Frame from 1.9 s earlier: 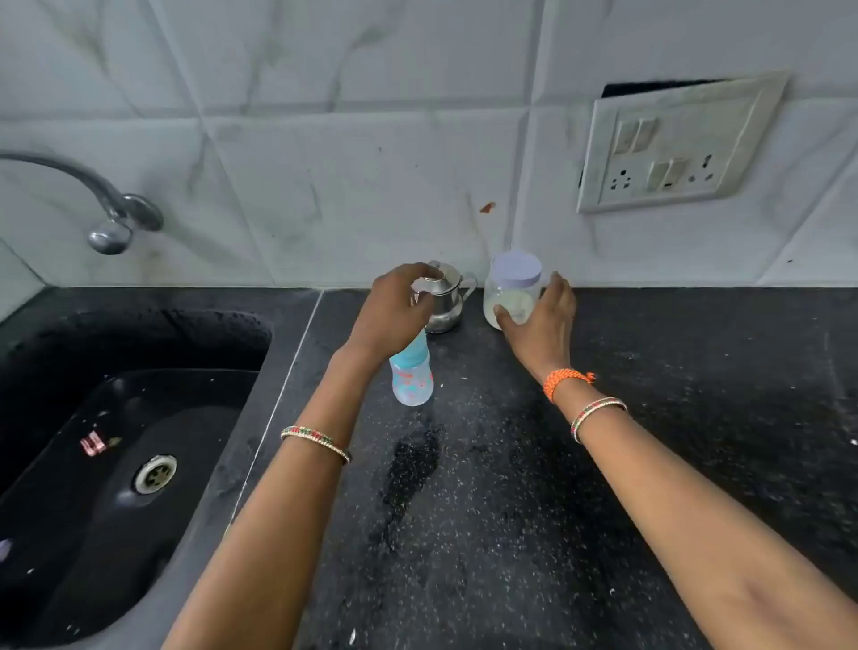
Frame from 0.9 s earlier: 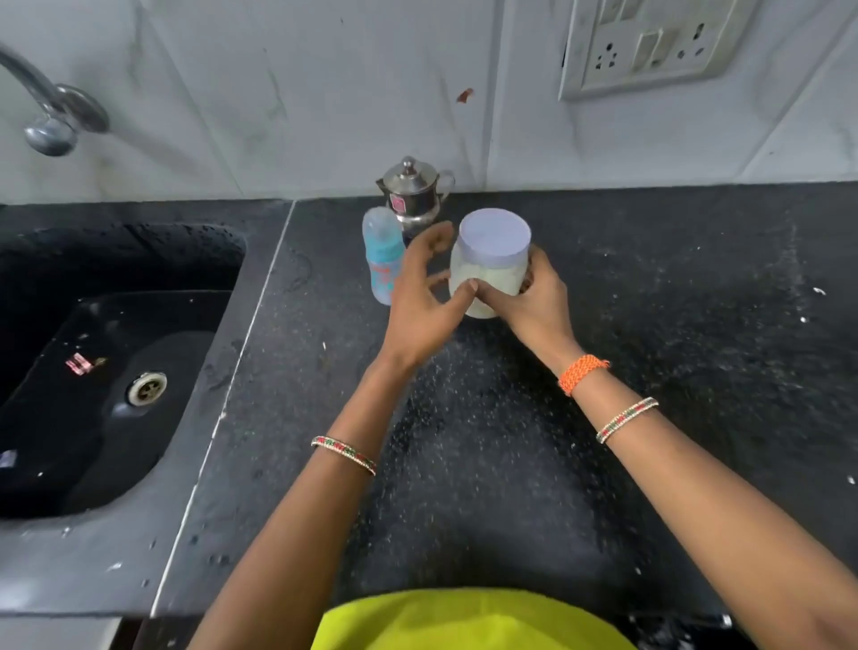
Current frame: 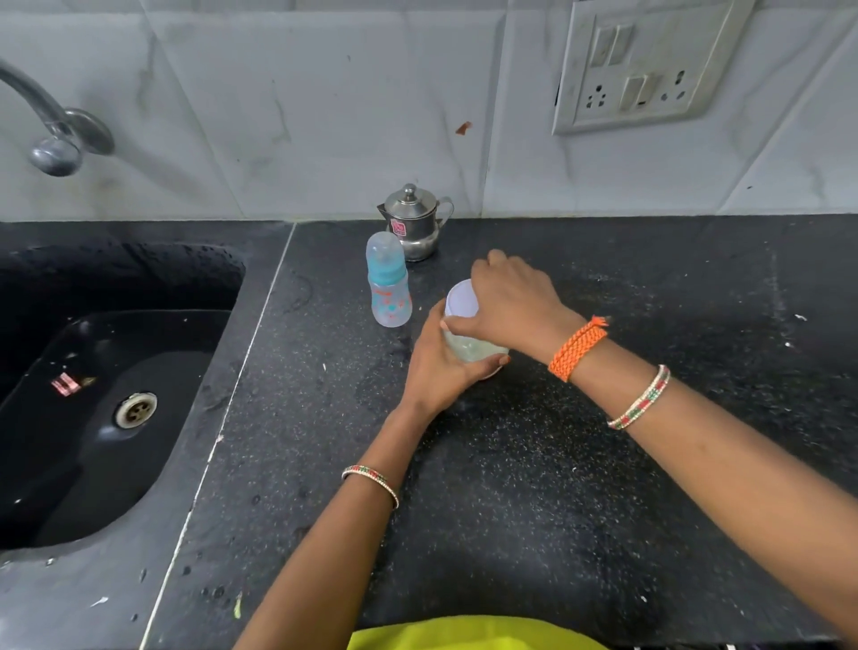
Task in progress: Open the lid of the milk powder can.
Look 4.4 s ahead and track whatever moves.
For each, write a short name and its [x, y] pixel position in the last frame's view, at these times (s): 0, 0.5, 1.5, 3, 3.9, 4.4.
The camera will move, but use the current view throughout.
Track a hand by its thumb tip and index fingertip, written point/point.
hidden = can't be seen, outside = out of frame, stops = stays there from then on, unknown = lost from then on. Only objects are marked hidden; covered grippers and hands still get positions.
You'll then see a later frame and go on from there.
clear milk powder jar: [473, 338] [476, 339] [484, 347] [487, 341] [504, 305] [511, 298]
lavender jar lid: [472, 299] [477, 302] [485, 317] [494, 302] [549, 298] [527, 401]
left hand: [507, 359]/[461, 301] [500, 358]/[459, 299] [498, 368]/[467, 307] [502, 362]/[466, 299] [521, 337]/[468, 273] [433, 356]/[447, 337]
right hand: [439, 317]/[476, 274] [461, 335]/[472, 284] [483, 345]/[441, 294] [493, 331]/[457, 275] [510, 312]/[549, 266] [498, 415]/[515, 402]

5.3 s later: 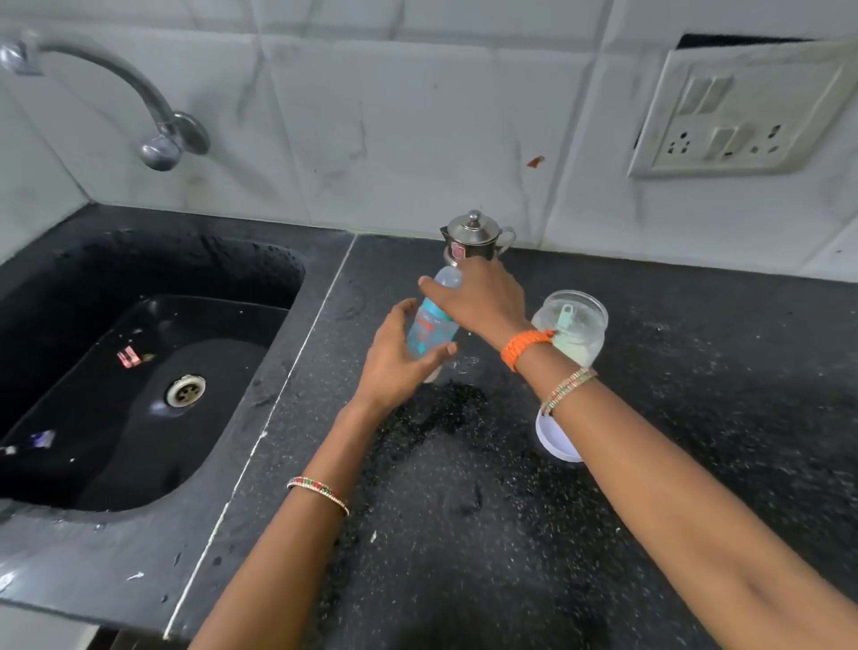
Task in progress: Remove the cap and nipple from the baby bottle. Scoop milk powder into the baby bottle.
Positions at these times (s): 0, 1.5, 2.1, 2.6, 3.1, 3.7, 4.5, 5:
patterned baby bottle: [426, 339] [408, 348] [438, 340] [437, 375] [409, 395] [427, 377] [414, 381] [430, 373]
clear bottle cap: [448, 281] [457, 343] stops
nipple with turquoise ring: [437, 307] [420, 314] [458, 296] [462, 291] [425, 318] [487, 327] [472, 390] [481, 404]
left hand: [456, 344]/[421, 305] [437, 350]/[421, 339] [468, 355]/[440, 359] [468, 380]/[479, 373] [422, 372]/[475, 380] [462, 389]/[445, 357] [447, 397]/[410, 345] [464, 331]/[464, 308]
right hand: [423, 276]/[451, 284] [389, 293]/[400, 315] [422, 307]/[420, 312] [426, 315]/[427, 313] [449, 309]/[408, 317] [462, 310]/[461, 313] [449, 394]/[464, 354] [524, 317]/[518, 316]

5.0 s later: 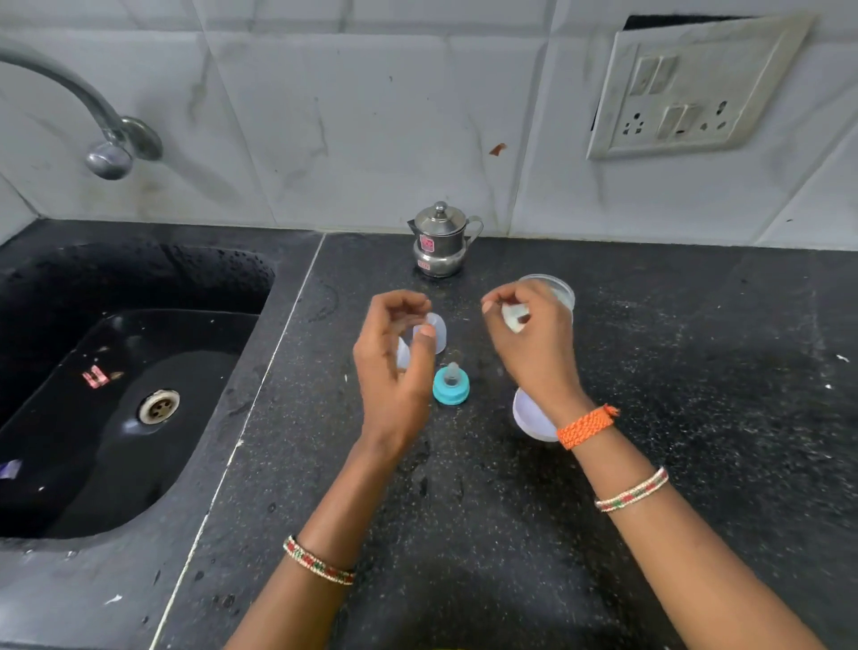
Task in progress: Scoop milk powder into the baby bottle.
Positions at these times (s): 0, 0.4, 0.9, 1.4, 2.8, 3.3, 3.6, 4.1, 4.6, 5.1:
clear milk powder jar: [539, 311] [539, 311] [533, 322] [547, 336] [540, 330] [536, 324] stops
patterned baby bottle: [405, 354] [405, 354] [405, 354] [405, 354] [405, 354] [405, 354] [405, 354] [405, 354] [405, 354] [389, 375]
mint green scoop: [533, 303] [533, 303] [525, 299] [557, 325] [559, 316] [557, 306] [553, 311] [577, 286] [448, 304] [407, 329]
left hand: [429, 321]/[428, 298] [527, 333]/[493, 274] [544, 340]/[523, 289] [547, 370]/[538, 303] [536, 360]/[523, 299] [537, 347]/[518, 296] [537, 348]/[518, 295] [528, 333]/[495, 262] [363, 299]/[366, 276] [397, 389]/[381, 345]
right hand: [491, 303]/[485, 303] [544, 294]/[558, 288] [526, 302]/[543, 292] [570, 316]/[571, 308] [573, 297]/[579, 299] [570, 291]/[568, 293] [563, 296]/[568, 303] [601, 271]/[605, 287] [472, 290]/[481, 306] [421, 312]/[420, 313]

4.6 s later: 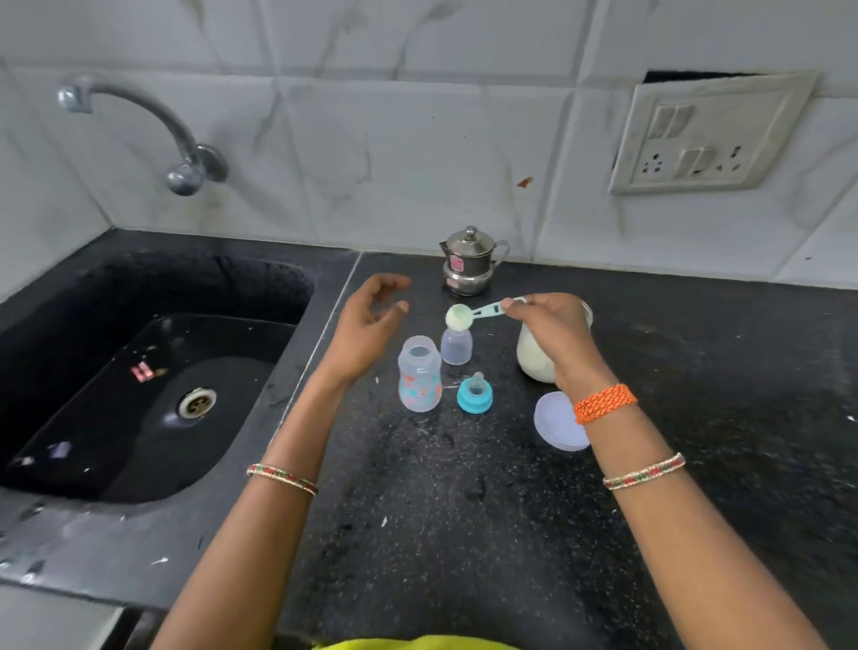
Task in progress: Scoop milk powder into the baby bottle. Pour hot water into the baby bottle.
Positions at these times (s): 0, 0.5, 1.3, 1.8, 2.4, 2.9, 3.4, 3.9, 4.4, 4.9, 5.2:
mint green scoop: [480, 312] [441, 332] [433, 338] [441, 331] [452, 310] [602, 288] [559, 333] [567, 323] stops
small steel kettle: [469, 261] [469, 261] [469, 261] [469, 261] [469, 261] [469, 261] [469, 261] [469, 261] [475, 236] [486, 210] [491, 269]
left hand: [404, 304]/[407, 283] [427, 390]/[414, 349] [423, 385]/[417, 355] [420, 384]/[418, 355] [417, 394]/[407, 337] [458, 298]/[477, 259] [516, 314]/[539, 290] [419, 251]/[431, 231] [458, 269]/[446, 242] [474, 258]/[461, 204] [438, 370]/[394, 302]
right hand: [502, 299]/[510, 317] [456, 318]/[454, 319] [471, 343]/[450, 339] [478, 337]/[460, 323] [487, 309]/[472, 302] [631, 275]/[636, 274] [577, 302]/[569, 308] [514, 252]/[520, 236] [505, 234]/[511, 228] [472, 226]/[485, 192] [486, 288]/[488, 253]

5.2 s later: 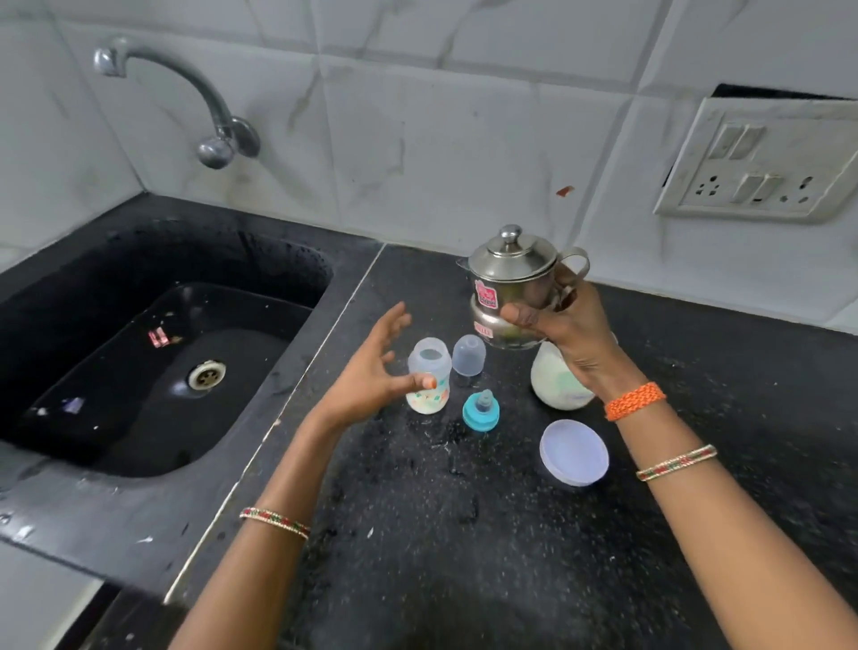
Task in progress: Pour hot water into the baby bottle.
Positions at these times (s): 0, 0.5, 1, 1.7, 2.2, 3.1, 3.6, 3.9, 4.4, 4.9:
small steel kettle: [513, 288] [491, 332] [487, 326] [482, 322] [481, 324] [484, 308] [490, 302] [489, 303] [489, 301] [482, 308]
left hand: [444, 386]/[408, 307] [441, 400]/[426, 359] [441, 399]/[424, 358] [439, 402]/[423, 359] [439, 399]/[423, 359] [441, 403]/[424, 359] [443, 409]/[411, 347] [443, 409]/[412, 350] [454, 414]/[402, 338] [451, 406]/[398, 337]
right hand: [505, 310]/[512, 268] [484, 373]/[492, 309] [485, 367]/[487, 305] [481, 361]/[499, 293] [478, 362]/[509, 308] [486, 347]/[504, 288] [493, 342]/[516, 282] [493, 338]/[514, 280] [492, 335]/[513, 276] [484, 344]/[509, 284]

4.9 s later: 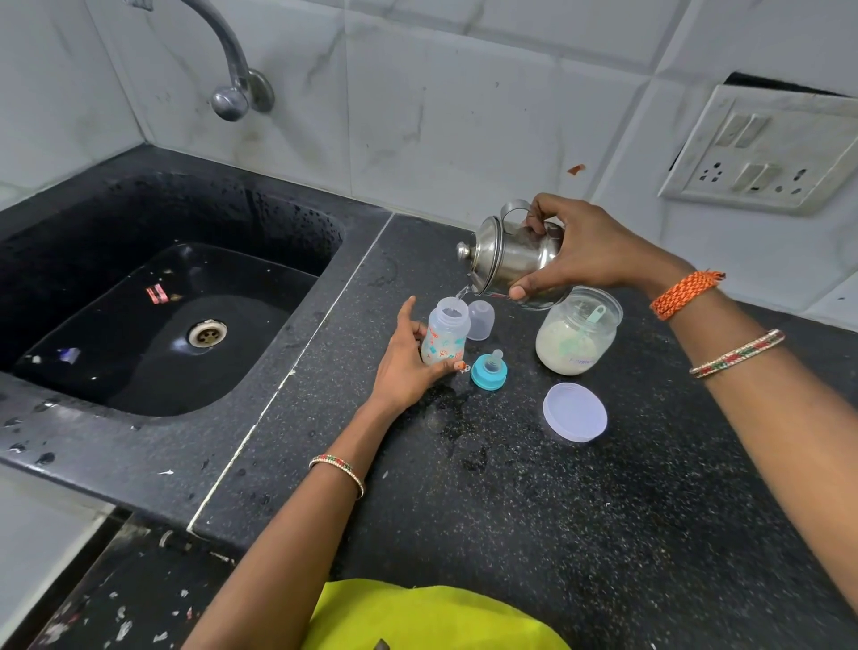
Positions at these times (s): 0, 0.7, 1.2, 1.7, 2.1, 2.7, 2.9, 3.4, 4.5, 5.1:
small steel kettle: [512, 259] [514, 265] [511, 264] [514, 264] [511, 266] [500, 261] [499, 260] [495, 258] [504, 258] [496, 247]
right hand: [509, 296]/[538, 238] [513, 301]/[531, 244] [512, 300]/[528, 243] [513, 302]/[532, 245] [512, 303]/[526, 244] [502, 295]/[505, 233] [501, 293]/[502, 229] [497, 290]/[494, 225] [511, 287]/[512, 229] [508, 281]/[493, 214]

